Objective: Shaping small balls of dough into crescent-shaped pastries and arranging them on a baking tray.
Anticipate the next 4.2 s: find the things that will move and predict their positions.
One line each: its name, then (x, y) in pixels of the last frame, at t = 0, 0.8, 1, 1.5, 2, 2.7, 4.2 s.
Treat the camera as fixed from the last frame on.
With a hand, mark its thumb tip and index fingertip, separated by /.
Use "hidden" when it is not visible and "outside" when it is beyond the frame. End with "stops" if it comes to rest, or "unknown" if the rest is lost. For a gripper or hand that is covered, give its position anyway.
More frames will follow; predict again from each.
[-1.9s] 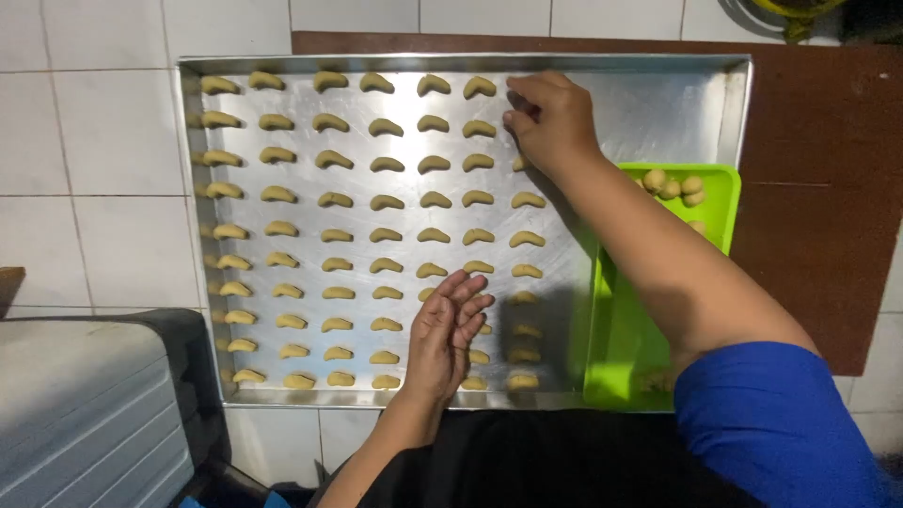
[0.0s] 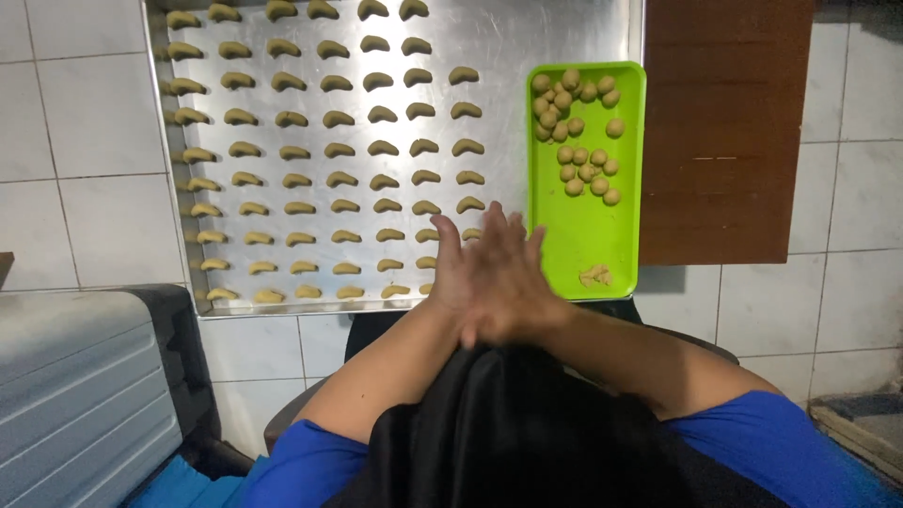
left hand: (438, 212)/(522, 205) (442, 246)/(544, 238) (430, 254)/(526, 236) (429, 369)/(482, 271) (425, 278)/(526, 251) (426, 278)/(516, 251) (484, 263)/(526, 252)
right hand: (466, 324)/(475, 230) (453, 341)/(503, 224) (452, 359)/(493, 246) (453, 377)/(496, 263) (471, 300)/(515, 233) (471, 282)/(522, 212) (442, 371)/(475, 260)

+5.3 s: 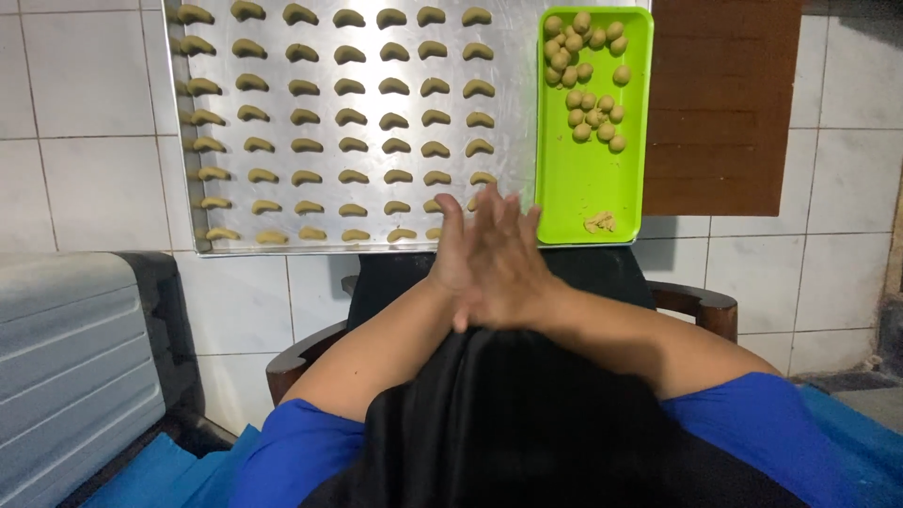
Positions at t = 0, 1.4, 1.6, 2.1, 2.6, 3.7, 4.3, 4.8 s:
dough piece: hidden hidden hidden hidden hidden (488, 243) (494, 236) (491, 220)
left hand: (427, 183)/(528, 165) (436, 195)/(532, 179) (436, 197)/(523, 172) (425, 207)/(517, 162) (430, 199)/(509, 163) (455, 188)/(495, 184) (473, 195)/(478, 176) (475, 191)/(465, 163)
right hand: (457, 303)/(474, 208) (449, 317)/(474, 205) (470, 256)/(520, 152) (459, 287)/(489, 190) (466, 238)/(512, 145) (484, 252)/(484, 229) (485, 241)/(481, 225) (486, 222)/(481, 213)

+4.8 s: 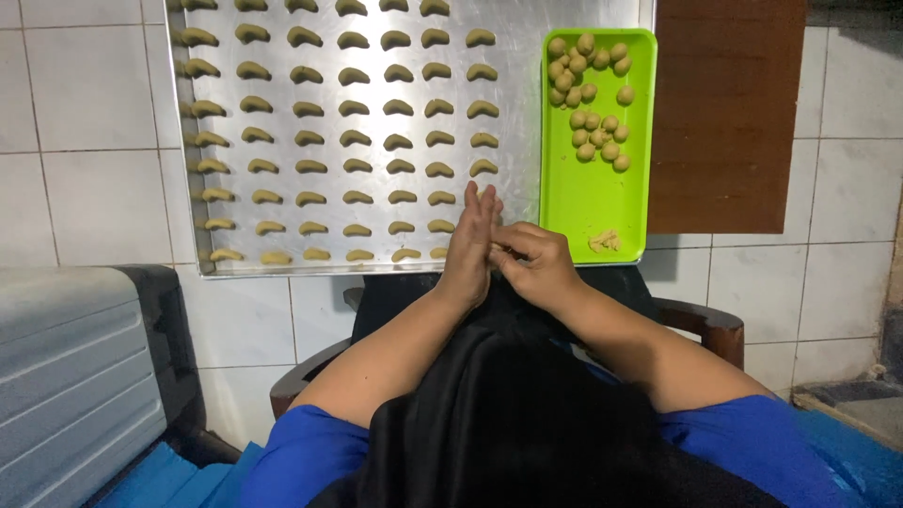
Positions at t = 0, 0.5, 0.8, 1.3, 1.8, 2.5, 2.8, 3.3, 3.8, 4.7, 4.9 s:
dough piece: (495, 246) (507, 123) (489, 36) (476, 12) (476, 15) (480, 3) stops
dough piece: (580, 137) (580, 137) (580, 137) (580, 137) (580, 137) (580, 137) (580, 137) (511, 213) hidden hidden hidden
left hand: (480, 216)/(469, 186) (450, 166)/(444, 149) (448, 158)/(446, 145) (445, 154)/(450, 140) (447, 154)/(452, 140) (463, 163)/(465, 151) (481, 169)/(480, 157) (489, 156)/(537, 157) (462, 185)/(551, 193) (438, 189)/(528, 183) (440, 194)/(537, 189)
right hand: (490, 246)/(486, 238) (507, 131)/(509, 116) (495, 46)/(496, 29) (482, 23)/(481, 3) (485, 22)/(482, 6) (558, 121)/(562, 108) (570, 152)/(592, 134) (504, 222)/(508, 198) (498, 249)/(517, 166) (467, 293)/(501, 184) (457, 253)/(499, 173)

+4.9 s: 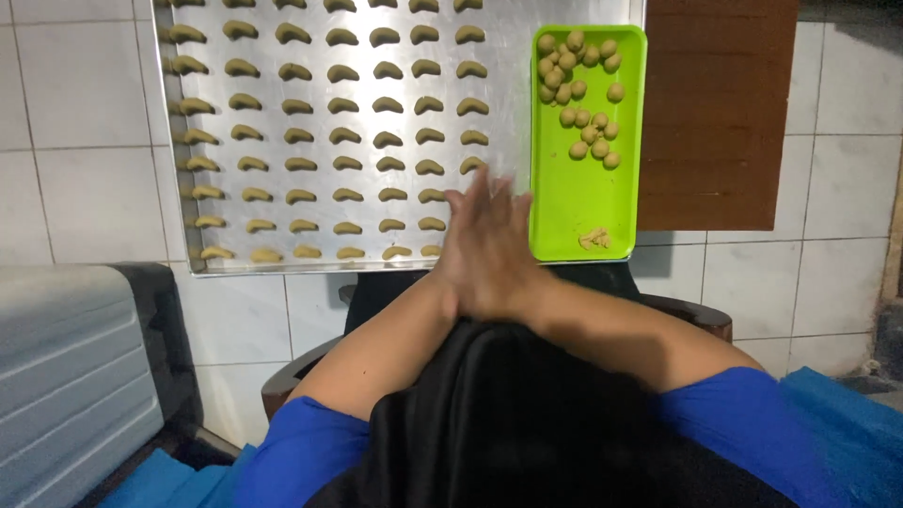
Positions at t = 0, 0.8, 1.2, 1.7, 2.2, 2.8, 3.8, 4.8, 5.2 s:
dough piece: hidden hidden hidden hidden hidden (479, 244) (502, 229) (507, 196) (506, 199)
left hand: (427, 195)/(524, 190) (419, 192)/(498, 174) (420, 192)/(517, 177) (425, 201)/(501, 172) (424, 200)/(513, 178) (418, 202)/(500, 189) (456, 188)/(452, 166) (499, 206)/(493, 196) (497, 196)/(495, 196)
right hand: (444, 254)/(486, 174) (451, 276)/(494, 173) (469, 229)/(501, 161) (439, 291)/(484, 194) (465, 222)/(513, 155) (492, 253)/(498, 217) (502, 233)/(503, 225) (517, 204)/(516, 193) (511, 199)/(511, 198)

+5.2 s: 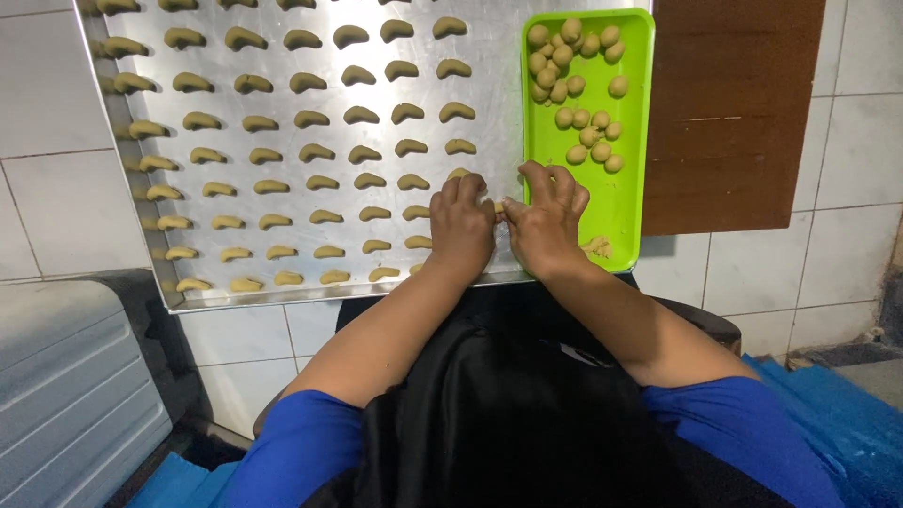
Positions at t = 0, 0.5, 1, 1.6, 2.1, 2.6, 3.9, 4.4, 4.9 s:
dough piece: (499, 207) (497, 208) (480, 180) (464, 64) outside outside hidden hidden hidden
dough piece: (577, 154) (577, 154) hidden hidden hidden hidden (504, 230) hidden hidden
left hand: (490, 208)/(488, 209) (489, 221)/(484, 208) (476, 199)/(468, 175) (455, 145)/(430, 102) (463, 154)/(442, 104) (467, 158)/(446, 109) (477, 160)/(539, 165) (459, 185)/(555, 197) (440, 200)/(532, 191)
right hand: (504, 210)/(505, 209) (505, 219)/(509, 207) (487, 188)/(493, 181) (474, 69)/(482, 65) outside outside (502, 242)/(505, 215) (478, 247)/(511, 148) (466, 319)/(493, 212)

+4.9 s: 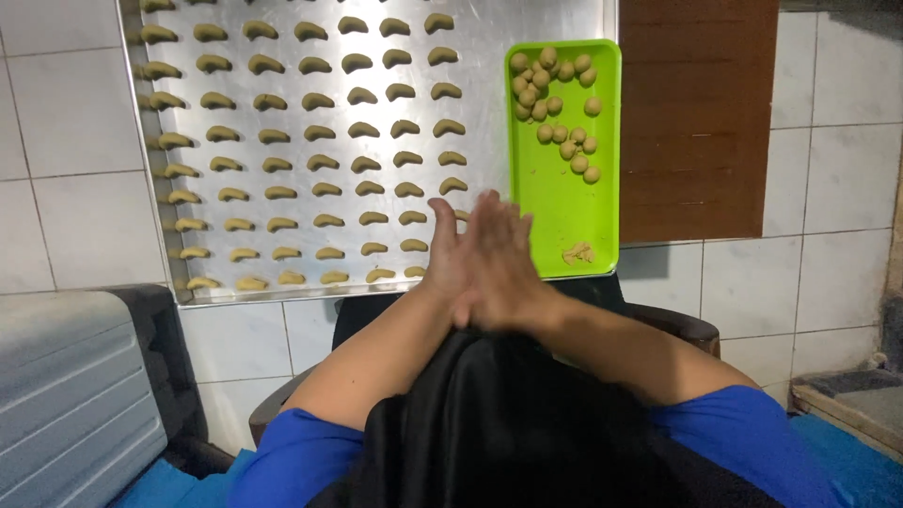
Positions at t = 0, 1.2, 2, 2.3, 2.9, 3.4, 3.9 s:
left hand: (430, 196)/(515, 192) (410, 235)/(507, 225) (402, 243)/(485, 219) (403, 231)/(510, 217) (413, 222)/(513, 210) (394, 228)/(489, 216) (393, 231)/(510, 229)
right hand: (453, 309)/(477, 205) (425, 301)/(467, 220) (434, 340)/(473, 227) (431, 344)/(455, 247) (424, 318)/(471, 224) (429, 336)/(459, 229) (442, 295)/(476, 186)

